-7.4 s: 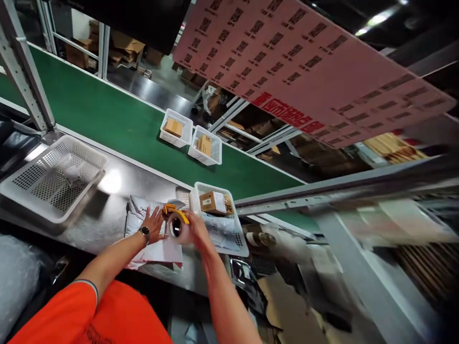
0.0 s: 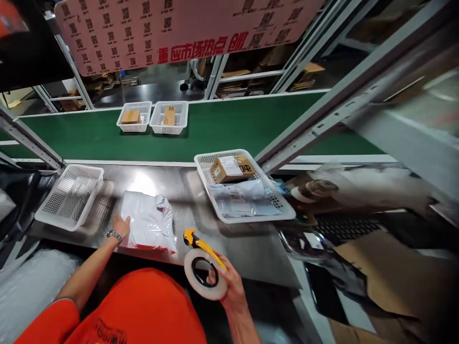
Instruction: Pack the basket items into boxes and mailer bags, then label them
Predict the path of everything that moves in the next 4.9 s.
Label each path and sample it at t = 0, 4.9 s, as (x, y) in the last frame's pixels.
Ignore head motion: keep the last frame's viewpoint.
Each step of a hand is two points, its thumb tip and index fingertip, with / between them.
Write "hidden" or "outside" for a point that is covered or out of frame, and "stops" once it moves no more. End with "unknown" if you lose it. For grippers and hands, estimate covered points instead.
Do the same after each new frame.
light gray plastic mailer bag: (148, 222) (143, 213)
yellow tape dispenser with clear tape roll: (204, 269) (117, 281)
left hand: (127, 218)/(122, 212) (145, 217)/(139, 196)
right hand: (216, 264)/(213, 252) (116, 273)/(116, 260)

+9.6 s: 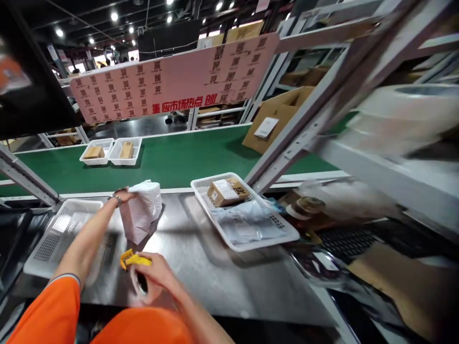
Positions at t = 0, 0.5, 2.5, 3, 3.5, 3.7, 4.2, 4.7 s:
light gray plastic mailer bag: (141, 211) hidden (159, 256) (156, 251) (146, 240) stops
yellow tape dispenser with clear tape roll: (140, 275) (225, 264) (219, 266) stops
white shipping label: (77, 222) (77, 222) hidden hidden (139, 234) (146, 238) (154, 246) (165, 258)
right hand: (130, 267)/(130, 259) (209, 271)/(211, 259) (135, 235)/(139, 221) (139, 221)/(144, 215) (132, 237)/(134, 245) (144, 246)/(145, 253) (163, 264)/(162, 265) (172, 274)/(171, 274)

